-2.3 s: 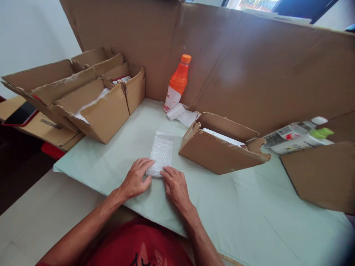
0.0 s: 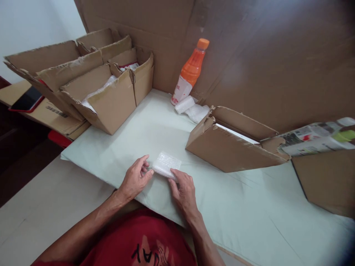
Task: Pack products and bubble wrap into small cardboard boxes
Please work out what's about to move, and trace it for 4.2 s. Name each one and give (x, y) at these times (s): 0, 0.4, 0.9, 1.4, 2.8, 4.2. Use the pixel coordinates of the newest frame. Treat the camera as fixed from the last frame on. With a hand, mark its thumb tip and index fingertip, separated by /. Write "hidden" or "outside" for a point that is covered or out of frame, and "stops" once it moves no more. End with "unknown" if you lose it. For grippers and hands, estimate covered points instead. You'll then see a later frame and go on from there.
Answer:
bubble wrap strip: (164, 166) (161, 177) (180, 175) (237, 128) (221, 123) (211, 127)
small cardboard box with white product: (232, 143) (232, 143) (232, 143) (232, 143) (232, 143) (238, 146)
left hand: (151, 171)/(149, 157) (155, 178)/(153, 159) (165, 169)/(166, 155) (188, 163)/(193, 143) (186, 165)/(194, 147) (204, 149)/(204, 129)
right hand: (171, 179)/(168, 170) (168, 184)/(166, 176) (195, 180)/(191, 177) (251, 117)/(248, 122) (217, 114)/(215, 117) (248, 166)/(251, 161)

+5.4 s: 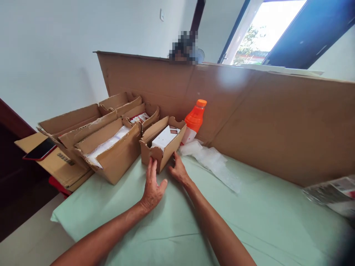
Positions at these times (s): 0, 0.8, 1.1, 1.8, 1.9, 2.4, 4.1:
small cardboard box with white product: (163, 143) (162, 130) (162, 131) (161, 131) (161, 131) (160, 129) (173, 140)
left hand: (164, 180)/(156, 159) (161, 158)/(157, 148) (159, 158)/(156, 149) (159, 159)/(158, 151) (159, 159)/(159, 152) (163, 162)/(163, 149) outside
right hand: (168, 167)/(170, 149) (161, 154)/(165, 148) (160, 156)/(165, 148) (180, 154)/(179, 148) (182, 150)/(180, 146) (161, 136)/(159, 136) outside

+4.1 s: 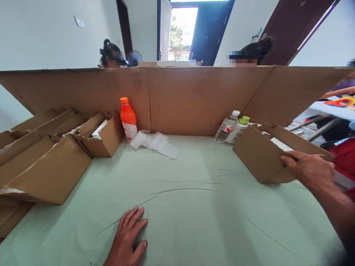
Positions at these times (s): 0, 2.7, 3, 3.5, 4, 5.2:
small cardboard box with white product: (275, 154) (147, 174) (145, 175) (150, 164) (156, 149) (153, 151)
bubble wrap strip: hidden (206, 183) (206, 183) (206, 183) (206, 183) (169, 230)
left hand: (141, 238)/(148, 221) (131, 195)/(128, 184) (127, 198)/(125, 185) (133, 176)/(131, 168) (140, 168)/(136, 158) (156, 228)/(157, 218)
right hand: (274, 148)/(280, 161) (194, 210)/(187, 208) (191, 206)/(185, 194) (171, 194)/(171, 177) (185, 171)/(183, 163) (165, 241)/(171, 216)

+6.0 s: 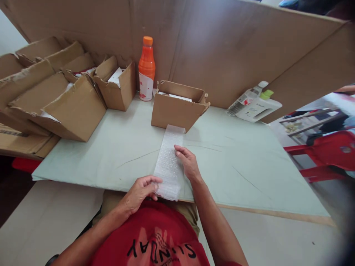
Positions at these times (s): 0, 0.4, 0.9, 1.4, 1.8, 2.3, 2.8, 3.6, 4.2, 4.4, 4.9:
bubble wrap strip: (169, 163) (174, 151) (172, 147) (169, 153) (166, 160) (165, 167) (166, 162) (170, 168) (180, 149) (210, 82) (195, 92)
left hand: (161, 185)/(161, 180) (166, 158)/(163, 153) (158, 173)/(166, 165) (160, 168)/(164, 162) (157, 173)/(162, 167) (156, 174)/(161, 164) (155, 168)/(149, 155) (162, 177)/(166, 160) (163, 159)/(167, 144) (161, 144)/(163, 139) (160, 150)/(165, 145)
right hand: (176, 153)/(175, 149) (188, 166)/(184, 160) (175, 171)/(168, 166) (176, 176)/(170, 169) (174, 176)/(170, 169) (172, 177)/(169, 170) (169, 169)/(167, 161) (174, 169)/(173, 159) (190, 144)/(188, 137) (221, 93)/(223, 89) (202, 98)/(203, 99)

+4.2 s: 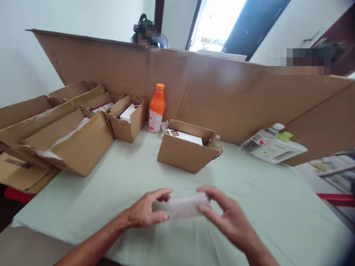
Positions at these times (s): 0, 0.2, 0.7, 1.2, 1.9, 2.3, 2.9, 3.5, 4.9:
small cardboard box with white product: (187, 147) (187, 147) (187, 147) (187, 147) (174, 155) (108, 153) (103, 147) (105, 145) (100, 142)
bubble wrap strip: (187, 206) (224, 143) (204, 138) (118, 128) stops
left hand: (166, 216)/(171, 191) (164, 191)/(167, 182) (163, 198)/(169, 190) (159, 185)/(163, 176) (153, 184)/(145, 165) (109, 200)/(97, 182) (110, 192)/(96, 176) (110, 188)/(99, 173) (113, 193)/(109, 176)
right hand: (200, 203)/(197, 190) (233, 146)/(234, 139) (210, 140)/(211, 141) (231, 147)/(229, 145) (192, 166)/(193, 166) (136, 148)/(136, 136) (128, 144)/(130, 133) (131, 163)/(130, 148) (127, 169)/(125, 156)

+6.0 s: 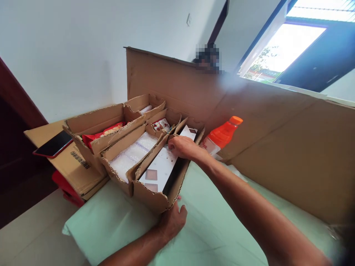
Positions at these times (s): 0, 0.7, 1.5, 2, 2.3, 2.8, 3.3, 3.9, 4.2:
bubble wrap strip: hidden hidden hidden hidden hidden hidden hidden (247, 152) (235, 164)
bubble wrap strip: (171, 144) (170, 145) (196, 138) (235, 173) hidden hidden hidden hidden hidden
left hand: (184, 207)/(180, 186) (180, 208)/(186, 195) (181, 207)/(186, 197) (191, 217)/(199, 205) (194, 205)/(201, 196) stops
right hand: (175, 149)/(170, 150) (178, 151)/(167, 147) (214, 137)/(209, 134) (252, 157)/(249, 157) (203, 141)/(195, 138) (188, 142)/(182, 145) unknown

